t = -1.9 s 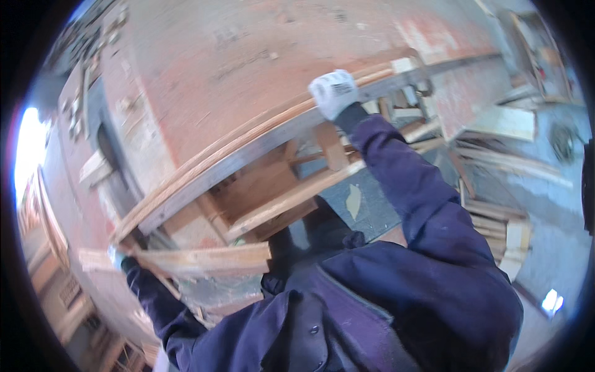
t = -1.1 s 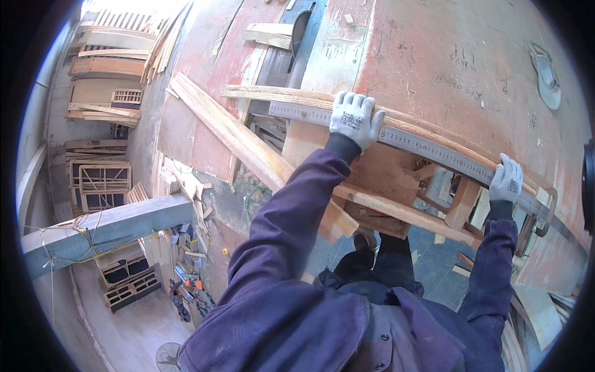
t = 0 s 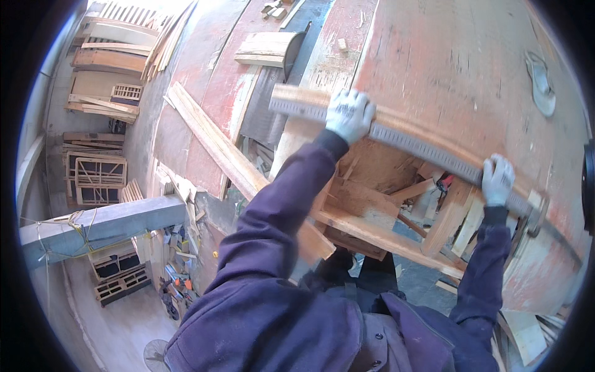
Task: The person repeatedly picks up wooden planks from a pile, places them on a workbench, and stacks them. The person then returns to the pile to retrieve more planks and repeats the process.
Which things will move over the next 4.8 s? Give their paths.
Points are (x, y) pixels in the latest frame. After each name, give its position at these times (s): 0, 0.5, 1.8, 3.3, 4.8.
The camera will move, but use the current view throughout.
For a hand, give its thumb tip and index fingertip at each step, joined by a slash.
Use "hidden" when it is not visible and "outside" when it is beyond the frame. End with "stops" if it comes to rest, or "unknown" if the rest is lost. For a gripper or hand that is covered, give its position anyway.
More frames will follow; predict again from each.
bundle of thin wooden strips: (409, 128) (399, 143) (468, 325) hidden hidden
bundle of long wooden strips: (237, 166) (237, 166) (237, 166) (270, 149) (422, 165)
wooden saw sled with metal ruler: (414, 149) (414, 167) stops
left hand: (373, 110)/(368, 110) (369, 107)/(368, 106) (338, 263)/(339, 263) (306, 205)/(301, 179) (412, 159)/(406, 152)
right hand: (490, 161)/(493, 159) (490, 169)/(489, 172) (454, 333)/(453, 329) (406, 238)/(417, 217) (485, 187)/(487, 186)

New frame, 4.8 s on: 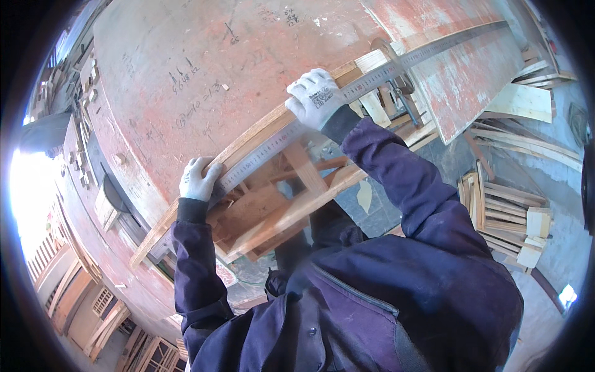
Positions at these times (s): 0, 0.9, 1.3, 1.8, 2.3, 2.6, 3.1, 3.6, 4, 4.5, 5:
bundle of long wooden strips: (246, 141) (189, 191) (173, 167) (170, 118) (216, 183) (217, 170) (322, 158) (409, 217) hidden hidden hidden
wooden saw sled with metal ruler: (274, 147) (225, 179) (212, 148) (190, 113) (243, 183) (255, 161) (255, 161) (255, 161) (255, 161) (255, 161) (238, 191)
stack of short wood offcuts: (107, 209) (107, 209) (107, 209) (107, 209) (107, 209) (107, 209) (107, 209) (107, 209) (107, 209) (107, 209) (113, 191)
left hand: (219, 166)/(215, 162) (189, 196)/(175, 194) (169, 169)/(161, 171) (148, 143)/(147, 145) (188, 193)/(189, 189) (174, 182)/(173, 173) (217, 238)/(225, 228) (296, 242)/(295, 243) (284, 244)/(283, 243) (171, 266)/(173, 260) (98, 185)/(100, 182)
right hand: (289, 99)/(293, 93) (318, 84)/(311, 70) (301, 54)/(295, 44) (269, 24)/(272, 18) (309, 92)/(315, 89) (307, 85)/(309, 82) (389, 250)/(387, 245) (388, 253)/(383, 256) (449, 186)/(441, 182) (273, 180)/(270, 172) (223, 171)/(226, 167)

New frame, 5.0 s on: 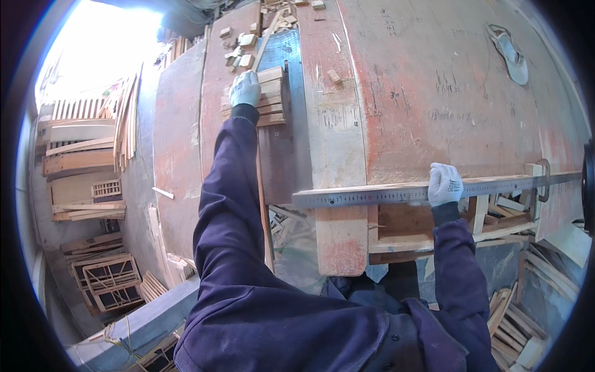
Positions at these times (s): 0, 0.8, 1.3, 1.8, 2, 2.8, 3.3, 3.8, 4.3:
wooden saw sled with metal ruler: (418, 193) (363, 209) stops
stack of short wood offcuts: (260, 98) (251, 203) (248, 205) (255, 241) (292, 290) hidden hidden hidden hidden
long wooden planks: hidden hidden hidden hidden hidden hidden hidden (241, 227) (229, 223)
left hand: (254, 76)/(254, 78) (232, 201)/(222, 192) (254, 228)/(247, 228) (269, 260)/(254, 259) (311, 306)/(297, 305) (329, 281)/(334, 275) (278, 298)/(283, 293) (228, 255)/(232, 252) (227, 244)/(234, 240)
right hand: (434, 170)/(434, 168) (379, 181)/(379, 173) (254, 190)/(264, 177) (271, 246)/(264, 235) (317, 293)/(302, 279) (319, 258)/(324, 252) (239, 280)/(240, 279) (241, 236)/(248, 234) (237, 225)/(240, 228)

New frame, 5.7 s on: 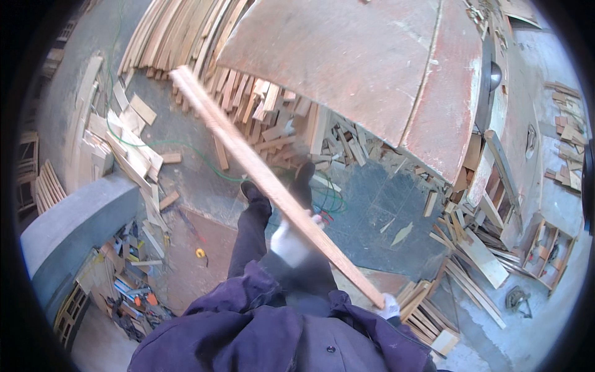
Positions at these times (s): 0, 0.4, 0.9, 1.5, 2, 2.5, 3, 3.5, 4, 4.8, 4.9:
long wooden planks: (265, 177) (403, 78) (367, 5) stops
pale wooden plank: hidden hidden (321, 120) (303, 81) (303, 62) (314, 118) (298, 99) (287, 106) stops
pair of narrow reddish wooden strips: hidden hidden hidden hidden hidden hidden (315, 108) (336, 102) (337, 167) (327, 157) (332, 151)
left hand: (285, 212)/(312, 211) (332, 141)/(346, 140) (267, 136)/(269, 135) (296, 98)/(298, 97) (300, 95)/(304, 96) (292, 160)/(299, 166) (265, 110)/(277, 107) (286, 172)/(295, 172) (309, 180)/(316, 179) (312, 173)/(317, 167) (297, 166)/(304, 163)
right hand: (373, 306)/(380, 299) (463, 199)/(472, 188) (395, 195)/(395, 183) (301, 80)/(298, 87) (304, 82)/(301, 89) (311, 171)/(317, 172) (304, 143)/(305, 147) (331, 123)/(329, 124) (325, 243)/(331, 249) (323, 227)/(326, 229) (326, 206)/(326, 209)

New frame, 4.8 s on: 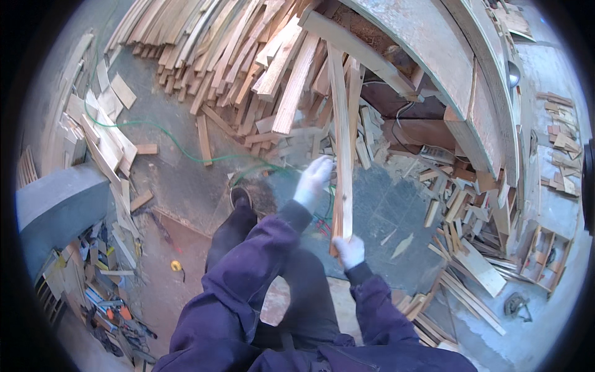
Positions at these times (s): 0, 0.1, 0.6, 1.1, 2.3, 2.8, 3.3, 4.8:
pale wooden plank: (299, 74) (299, 74) (299, 74) (299, 74) (301, 79) (290, 65) (293, 77) (309, 54)
pair of narrow reddish wooden strips: (342, 149) (350, 140) (367, 120) (364, 108) hidden hidden hidden hidden
pinkish wooden plank: hidden hidden hidden hidden (335, 52) (342, 39) (338, 77) (357, 84)
left hand: (329, 164)/(332, 158) (308, 155)/(315, 153) (283, 139)/(297, 137) (279, 136)/(292, 137) (283, 123)/(297, 122) (258, 96)/(280, 100) (269, 103)/(285, 105) (284, 75)/(291, 66)
right hand: (335, 238)/(336, 241) (339, 211)/(338, 215) (362, 189)/(359, 189) (358, 193)/(358, 192) (321, 77)/(305, 75) (334, 58)/(324, 63) (317, 123)/(307, 134) (336, 123)/(333, 114)

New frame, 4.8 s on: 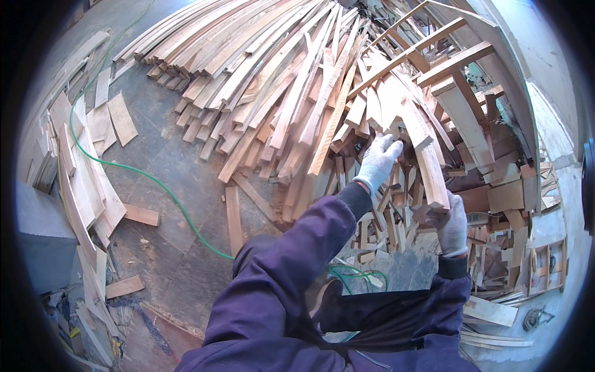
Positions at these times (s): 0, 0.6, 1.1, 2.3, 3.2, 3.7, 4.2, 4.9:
pinkish wooden plank: (428, 163) (397, 157) (405, 172) stops
left hand: (399, 145)/(389, 137) (379, 151)/(379, 150) (404, 155)/(400, 148) (377, 207)/(369, 210) (333, 193)/(331, 195) (321, 188)/(322, 195) (271, 164)/(274, 166) (238, 250)/(242, 256)
right hand: (455, 196)/(439, 190) (434, 187)/(416, 184) (507, 188)/(506, 165) (508, 108)/(512, 77) (523, 90)/(513, 92) (522, 105)/(518, 109) (520, 114)/(515, 112) (449, 199)/(432, 210)

